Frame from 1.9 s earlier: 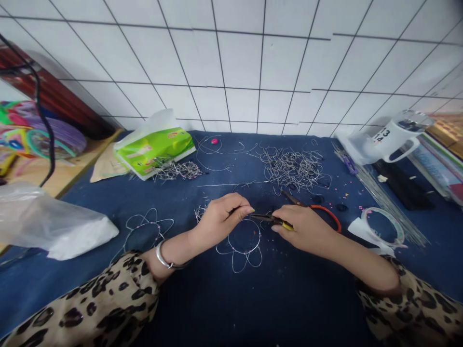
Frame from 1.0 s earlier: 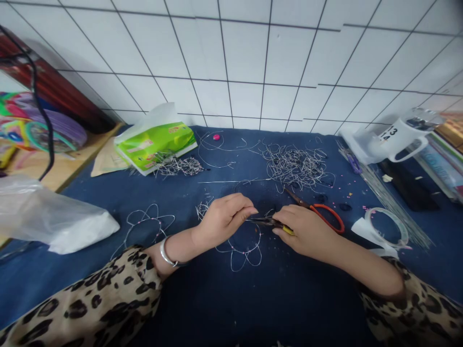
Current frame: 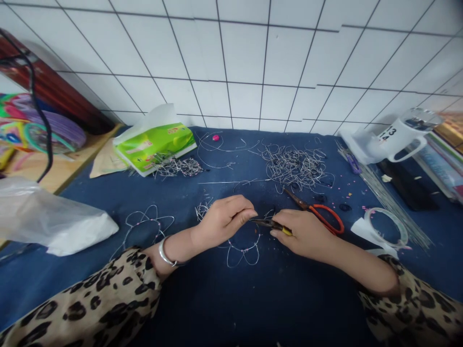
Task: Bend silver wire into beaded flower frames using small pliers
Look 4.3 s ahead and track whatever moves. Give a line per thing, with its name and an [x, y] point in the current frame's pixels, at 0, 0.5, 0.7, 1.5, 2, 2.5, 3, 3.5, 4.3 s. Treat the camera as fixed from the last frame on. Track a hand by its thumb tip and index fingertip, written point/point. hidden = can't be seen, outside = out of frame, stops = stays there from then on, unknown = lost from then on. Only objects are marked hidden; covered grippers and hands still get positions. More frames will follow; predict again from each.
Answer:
beaded wire flower frame: [243, 235] [243, 233] [243, 233] [251, 235] [254, 231] [249, 230] [246, 225] stops
left hand: [254, 212]/[253, 215] [249, 209]/[250, 212] [250, 210]/[251, 213] [251, 210]/[254, 214] [253, 206]/[258, 212] [246, 201]/[253, 207] [244, 201]/[251, 202] [247, 207]/[253, 207] [248, 207]/[256, 206]
right hand: [274, 233]/[277, 232] [276, 230]/[274, 227] [277, 233]/[274, 229] [265, 232]/[266, 227] [268, 226]/[268, 228] [266, 231]/[269, 232] [278, 225]/[276, 221] stops

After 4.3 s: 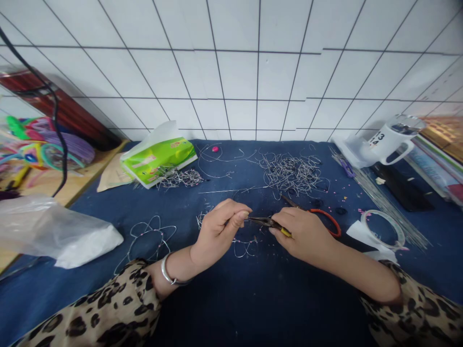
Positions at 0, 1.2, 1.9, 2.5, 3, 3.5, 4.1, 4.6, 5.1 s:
small yellow-handled pliers: [273, 224] [264, 212] [263, 214] [264, 217] [265, 212] [263, 214] [263, 214] [263, 212] [264, 209]
beaded wire flower frame: [245, 231] [230, 220] [235, 224] [236, 225] [242, 222] [241, 224] [240, 225] [242, 224] [240, 220]
left hand: [245, 214]/[252, 213] [228, 197]/[237, 195] [236, 208]/[243, 202] [235, 204]/[240, 200] [240, 202]/[240, 209] [241, 205]/[245, 209] [243, 209]/[248, 212] [242, 207]/[245, 211] [241, 205]/[242, 209]
right hand: [275, 229]/[275, 229] [263, 220]/[262, 216] [265, 219]/[265, 218] [262, 224]/[266, 229] [261, 220]/[265, 226] [259, 220]/[265, 227] [259, 220]/[265, 225] [259, 217]/[265, 224] [265, 213]/[268, 211]

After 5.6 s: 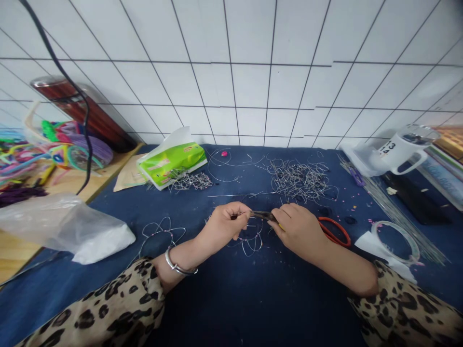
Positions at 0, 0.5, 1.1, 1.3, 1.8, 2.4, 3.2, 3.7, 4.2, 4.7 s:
small yellow-handled pliers: [270, 217] [269, 218] [270, 219] [269, 219] [269, 221] [270, 227] [275, 214] [276, 214] [281, 206] [281, 209]
beaded wire flower frame: [250, 227] [249, 229] [248, 230] [246, 232] [243, 237] [241, 242] [248, 217] [248, 219] [253, 205] [254, 209]
left hand: [251, 214]/[251, 217] [252, 215]/[250, 220] [252, 217]/[250, 222] [251, 218]/[249, 223] [249, 225]/[249, 229] [249, 231]/[250, 233] [238, 193]/[255, 204] [239, 193]/[253, 203] [250, 217]/[255, 201] [250, 207]/[255, 204]
right hand: [273, 222]/[274, 218] [273, 223]/[274, 220] [274, 223]/[277, 222] [275, 222]/[276, 219] [274, 225]/[273, 221] [273, 231]/[273, 228] [273, 218]/[282, 224] [273, 218]/[281, 224] [276, 211]/[279, 217] [276, 213]/[282, 219]

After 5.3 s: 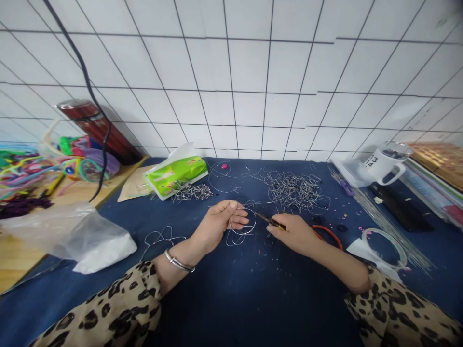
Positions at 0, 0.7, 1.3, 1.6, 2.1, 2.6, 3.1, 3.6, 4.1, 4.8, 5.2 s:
small yellow-handled pliers: [272, 222] [275, 219] [270, 224] [268, 225] [269, 224] [268, 224] [268, 226] [266, 227] stops
beaded wire flower frame: [242, 223] [251, 241] [245, 238] [245, 246] [241, 260] stops
left hand: [238, 203]/[242, 207] [253, 220]/[255, 225] [248, 216]/[249, 219] [246, 222]/[249, 218] [219, 235]/[225, 232] [200, 230]/[204, 228] [204, 224]/[210, 223] [208, 227]/[210, 227] [202, 224]/[207, 224] [207, 223]/[213, 220] [206, 218]/[206, 220]
right hand: [270, 227]/[279, 232] [270, 224]/[272, 229] [267, 229]/[270, 233] [266, 231]/[268, 234] [265, 228]/[265, 227] [265, 229]/[264, 223] [263, 230]/[262, 225] [263, 231]/[262, 226] [262, 232]/[261, 227] stops

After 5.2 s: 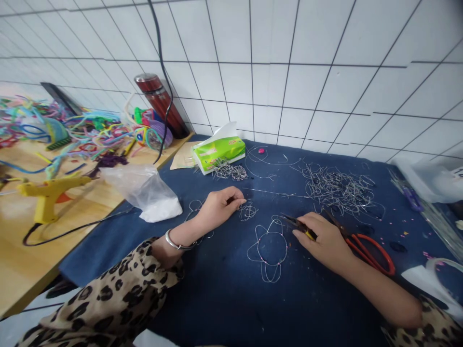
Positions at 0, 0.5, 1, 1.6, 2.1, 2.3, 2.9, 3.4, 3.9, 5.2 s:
small yellow-handled pliers: [301, 227] [304, 226] [303, 231] [314, 223] [315, 224] [309, 229] [313, 225] [311, 222] [310, 224] [305, 232]
small bent silver wire piece: [245, 203] [247, 206] [294, 237] [300, 229] [301, 226] [299, 231] [288, 215] [271, 196] [282, 201] [282, 201]
small bent silver wire piece: hidden hidden hidden hidden hidden hidden hidden hidden [278, 221] [290, 235]
left hand: [243, 200]/[242, 202] [246, 198]/[243, 200] [295, 225]/[291, 227] [295, 231]/[294, 234] [294, 231]/[293, 235] [296, 234]/[294, 235] [282, 213]/[278, 215] [267, 198]/[269, 192] [278, 216]/[276, 217] [285, 228]/[287, 233]
right hand: [299, 231]/[295, 225] [300, 230]/[297, 224] [298, 240]/[297, 239] [307, 229]/[304, 231] [306, 229]/[304, 230] [302, 234]/[301, 236] [304, 229]/[301, 229] [302, 227]/[300, 226] [302, 229]/[299, 225] [298, 236]/[299, 238]

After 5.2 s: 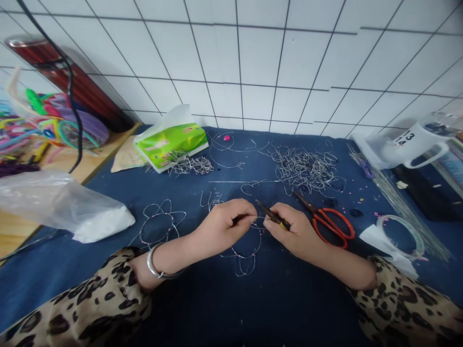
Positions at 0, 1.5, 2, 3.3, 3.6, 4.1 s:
small bent silver wire piece: [259, 223] [250, 202] [249, 201] [261, 220] [263, 223] [262, 227]
left hand: [253, 217]/[256, 221] [238, 205]/[244, 202] [239, 206]/[246, 199] [249, 224]/[257, 225] [254, 222]/[265, 216] [257, 216]/[260, 224]
right hand: [267, 222]/[269, 224] [271, 216]/[274, 216] [267, 223]/[268, 230] [266, 224]/[268, 229] [270, 219]/[272, 226] [265, 224]/[267, 229]

